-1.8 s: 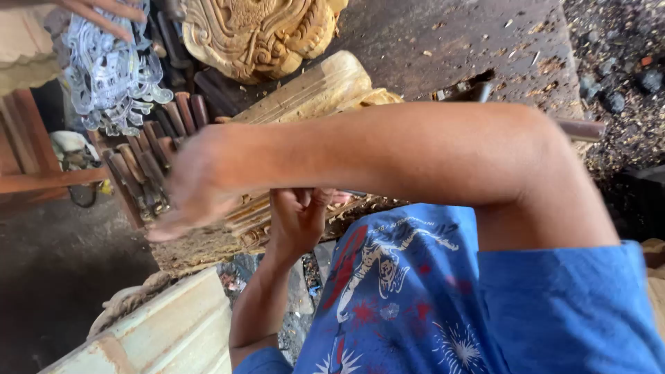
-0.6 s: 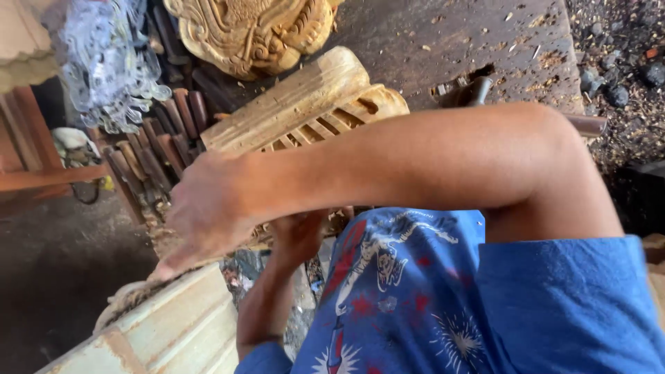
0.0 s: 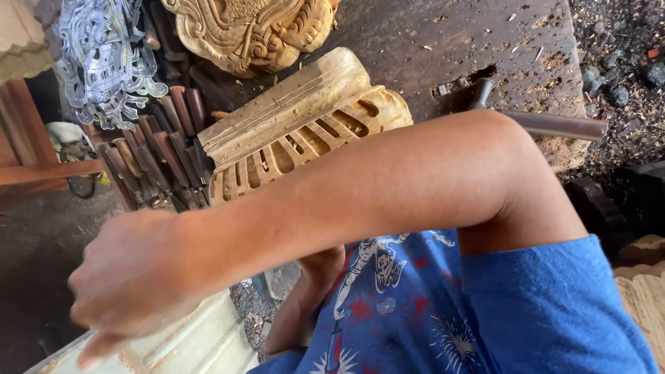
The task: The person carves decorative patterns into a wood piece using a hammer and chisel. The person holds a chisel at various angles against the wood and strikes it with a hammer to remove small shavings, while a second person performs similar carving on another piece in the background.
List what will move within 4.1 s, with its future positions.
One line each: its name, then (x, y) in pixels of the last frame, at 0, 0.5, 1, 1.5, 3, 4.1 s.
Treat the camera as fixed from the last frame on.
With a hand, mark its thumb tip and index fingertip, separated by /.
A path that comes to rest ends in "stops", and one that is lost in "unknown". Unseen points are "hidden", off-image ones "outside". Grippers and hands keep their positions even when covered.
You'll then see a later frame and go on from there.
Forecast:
gouge with dark gray-brown handle: hidden hidden (177, 238) (213, 217) (463, 155) (494, 166)
left hand: (329, 207)/(325, 199) (299, 210)/(290, 194) (190, 230)/(170, 220) (234, 226)/(209, 200) (421, 143)/(447, 158) (507, 193)/(488, 145)
right hand: (86, 370)/(136, 309) (127, 325)/(176, 263) (403, 193)/(416, 142) (411, 164)/(421, 146) (470, 182)/(488, 135) (523, 170)/(464, 152)

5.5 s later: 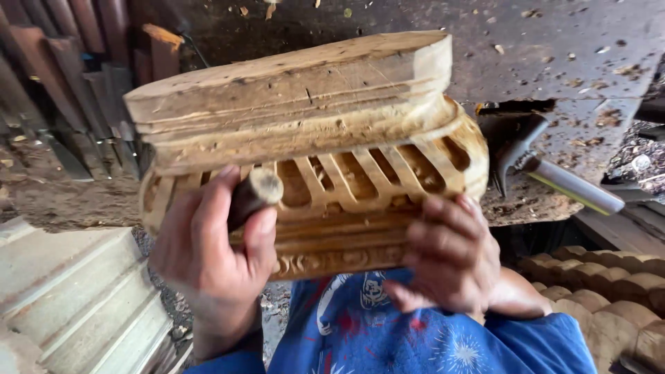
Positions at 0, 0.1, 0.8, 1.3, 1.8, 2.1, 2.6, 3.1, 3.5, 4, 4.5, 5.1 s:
gouge with dark gray-brown handle: (253, 197) (254, 200) (103, 279) (39, 237) outside (52, 96) stops
narrow chisel with black handle: (123, 104) (123, 104) (123, 104) (123, 104) (123, 104) (123, 104) (93, 104) outside hidden (577, 306) (532, 350) (537, 347)
left hand: (264, 210)/(224, 177) (268, 208)/(231, 179) (112, 300)/(58, 260) (60, 259)/outside outside (61, 90)/(61, 89) (132, 124)/(125, 123) (46, 222)/(61, 236) (429, 346)/(432, 336) (290, 247)/(278, 243) (295, 248)/(283, 243) (294, 250)/(283, 245)
right hand: (384, 287)/(404, 255) (388, 295)/(421, 241) (386, 326)/(388, 303) (469, 310)/(499, 292) (343, 261)/(348, 266) (345, 260)/(354, 264) (353, 298)/(364, 278) outside outside outside/(613, 259) (610, 346)/(552, 313) (647, 340)/(575, 313)

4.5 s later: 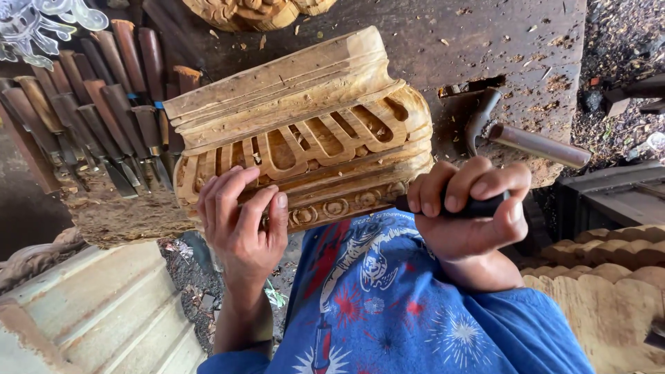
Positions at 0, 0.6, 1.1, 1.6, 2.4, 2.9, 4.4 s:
carved wooden pedestal block: (299, 137) (299, 137) (299, 137) (299, 137) (299, 137) (299, 137) (299, 163)
narrow chisel with black handle: (457, 206) (470, 215) (479, 243) (63, 127) (77, 198) stops
left hand: (282, 192)/(273, 188) (281, 191)/(272, 188) (287, 202)/(276, 189) (113, 152)/(77, 135) (111, 158)/(112, 155) (132, 144)/(122, 140) (64, 181)/(57, 177)
right hand: (522, 199)/(483, 194) (560, 198)/(507, 196) (564, 256)/(512, 227) (471, 203)/(465, 172) (458, 110)/(473, 100) (456, 124)/(475, 98) (372, 96)/(366, 44)

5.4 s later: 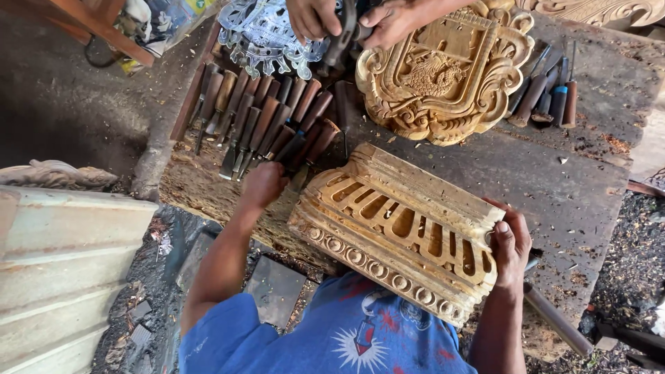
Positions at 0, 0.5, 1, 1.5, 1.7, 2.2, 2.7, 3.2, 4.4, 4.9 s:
carved wooden pedestal block: (400, 231) (399, 229) (400, 227) (400, 227) (402, 226) (406, 222) (401, 230) (402, 228) (380, 228) (375, 227)
gouge with dark gray-brown handle: (247, 133) (247, 133) (247, 133) (247, 133) (247, 133) (247, 133) (247, 133) (247, 133) (224, 144) (330, 157)
chisel with reddish-brown handle: (264, 123) (264, 123) (264, 123) (237, 109) (250, 111) (269, 119) stops
left hand: (287, 179)/(280, 179) (279, 155)/(270, 149) (235, 125)/(234, 127) (235, 146)/(231, 143) (240, 149)/(235, 146) (217, 119)/(218, 117) (310, 186)/(302, 184) (320, 178)/(324, 180) (276, 147)/(260, 140) (342, 177)/(338, 160)
right hand: (502, 223)/(493, 204) (502, 221)/(493, 202) (503, 220)/(496, 203) (505, 218)/(498, 202) (506, 217)/(498, 201) (509, 216)/(501, 201) (510, 220)/(500, 209) (511, 217)/(501, 211) (505, 241)/(501, 234) (425, 318)/(489, 282)

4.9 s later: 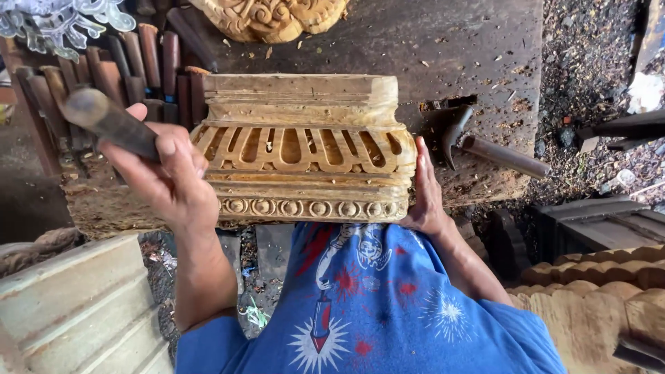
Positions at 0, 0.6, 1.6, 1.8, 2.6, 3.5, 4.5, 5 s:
carved wooden pedestal block: (303, 149) (320, 129) stops
claw hammer with wooden handle: (488, 151) (498, 166) (535, 185) (540, 190) (566, 198) (597, 212) (603, 225) (544, 206)
gouge with dark gray-brown handle: (123, 127) (441, 225) (489, 173) (495, 177) (487, 189) (492, 191) stops
left hand: (165, 139)/(147, 121) (423, 235)/(425, 219) (506, 192)/(506, 151) (506, 200)/(508, 158) (504, 219)/(509, 176) (505, 225)/(510, 179) (508, 227)/(504, 191) (485, 209)/(482, 185)
right hand: (379, 219)/(422, 154) (465, 174)/(475, 143) (508, 190)/(524, 175) (509, 195)/(525, 179) (517, 191)/(533, 194) (543, 195)/(561, 195) (551, 202)/(563, 199) (510, 177)/(528, 187)

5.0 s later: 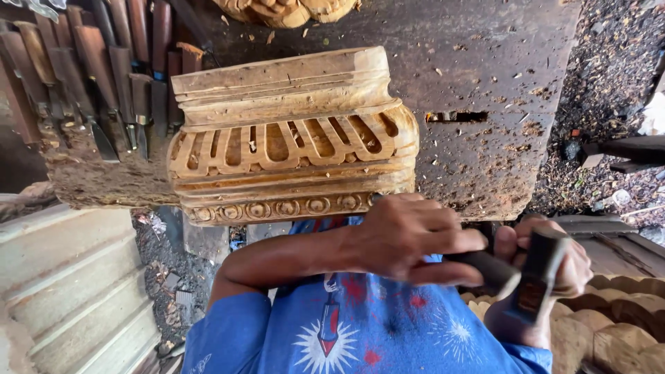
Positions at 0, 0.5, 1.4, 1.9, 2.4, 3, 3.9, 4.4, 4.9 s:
claw hammer with wooden handle: (538, 268) (476, 195) (480, 195) (487, 111) (434, 57) (463, 90) (301, 64) (323, 70) (378, 115)
gouge with dark gray-brown handle: (468, 260) (306, 179) (318, 140) (346, 123) (348, 131) (352, 145) (325, 190) hidden hidden
left hand: (458, 275)/(465, 239) (289, 192)/(307, 153) (364, 180)/(345, 146) (376, 171)/(356, 100) (380, 175)/(358, 121) (382, 185)/(366, 148) (355, 175)/(357, 181) (348, 176)/(351, 186) (347, 188)/(345, 167)
right hand: (509, 221)/(527, 237) (463, 186)/(474, 184) (456, 194)/(489, 178) (455, 109)/(474, 97) (399, 55)/(385, 33) (414, 94)/(403, 71) (230, 88)/(235, 77) (284, 130)/(279, 112) (299, 151)/(304, 136)

